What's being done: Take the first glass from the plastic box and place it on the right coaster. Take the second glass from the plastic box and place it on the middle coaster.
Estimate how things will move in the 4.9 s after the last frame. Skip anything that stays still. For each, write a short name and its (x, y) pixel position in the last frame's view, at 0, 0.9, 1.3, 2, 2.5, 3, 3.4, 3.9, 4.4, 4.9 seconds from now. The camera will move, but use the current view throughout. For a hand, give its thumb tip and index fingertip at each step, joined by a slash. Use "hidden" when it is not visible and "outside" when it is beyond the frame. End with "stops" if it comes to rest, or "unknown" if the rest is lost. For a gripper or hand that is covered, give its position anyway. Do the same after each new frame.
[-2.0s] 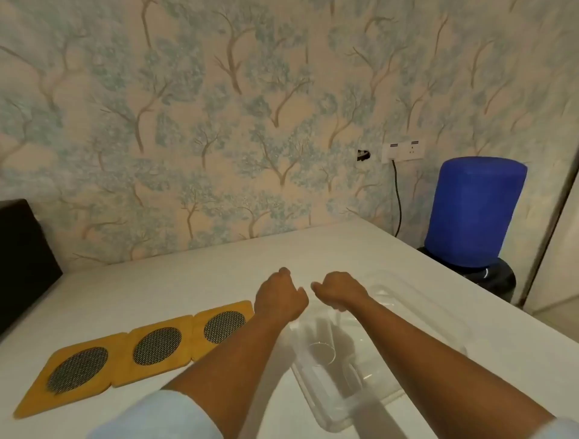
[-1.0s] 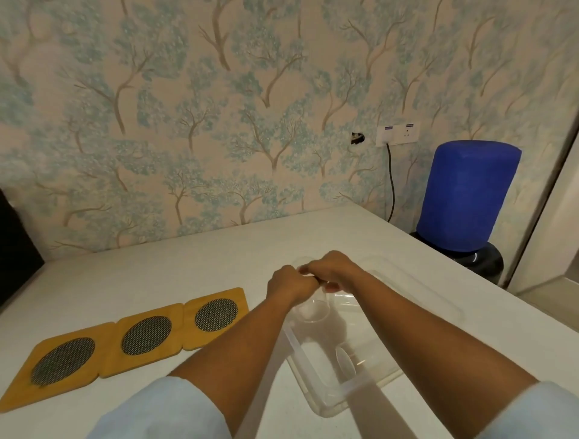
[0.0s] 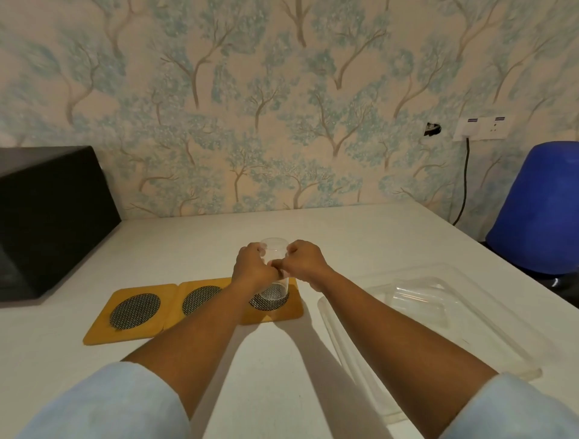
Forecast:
clear drinking glass: (417, 304) (417, 304) (417, 304) (426, 301) (433, 298) (397, 277) (352, 264) (261, 264) (203, 271) (188, 283)
left hand: (285, 273)/(265, 247) (281, 286)/(248, 251) (280, 298)/(248, 271) (332, 344)/(318, 324) (334, 349)/(317, 319) (334, 351)/(317, 321) (329, 358)/(310, 326) (286, 355)/(269, 328) (265, 357)/(249, 325) (265, 358)/(255, 331)
right hand: (270, 264)/(290, 261) (267, 278)/(286, 254) (293, 272)/(313, 250) (388, 289)/(395, 271) (404, 299)/(406, 284) (376, 288)/(396, 262) (326, 256)/(352, 236) (245, 255)/(271, 235) (191, 270)/(219, 250) (176, 286)/(203, 262)

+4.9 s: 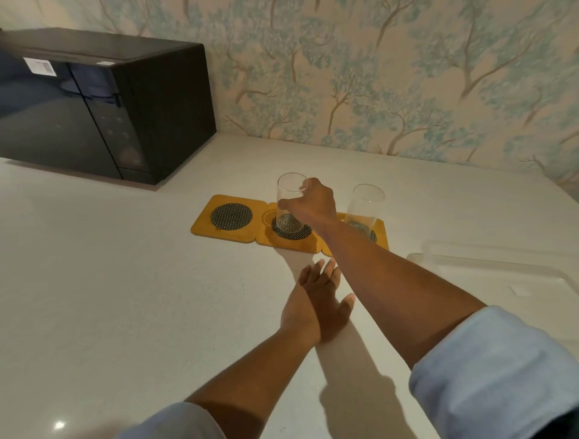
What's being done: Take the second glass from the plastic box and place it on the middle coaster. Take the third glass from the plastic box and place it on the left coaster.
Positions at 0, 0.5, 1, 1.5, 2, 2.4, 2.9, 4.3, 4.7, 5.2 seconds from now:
clear drinking glass: outside outside outside outside outside outside outside (317, 208) (259, 196) (227, 193)
left hand: (350, 293)/(340, 266) (351, 294)/(341, 266) (356, 292)/(343, 259) (353, 293)/(341, 266) (406, 313)/(391, 282) (411, 316)/(394, 283) (411, 317)/(395, 283) (274, 275)/(262, 252) (273, 276)/(260, 254) (273, 273)/(252, 245)
right hand: (278, 203)/(302, 186) (278, 204)/(308, 193) (311, 205)/(329, 197) (393, 213)/(400, 205) (474, 290)/(477, 288) (547, 362)/(498, 329) (554, 376)/(518, 325) (299, 194)/(322, 170) (251, 190)/(277, 167) (221, 196)/(243, 174)

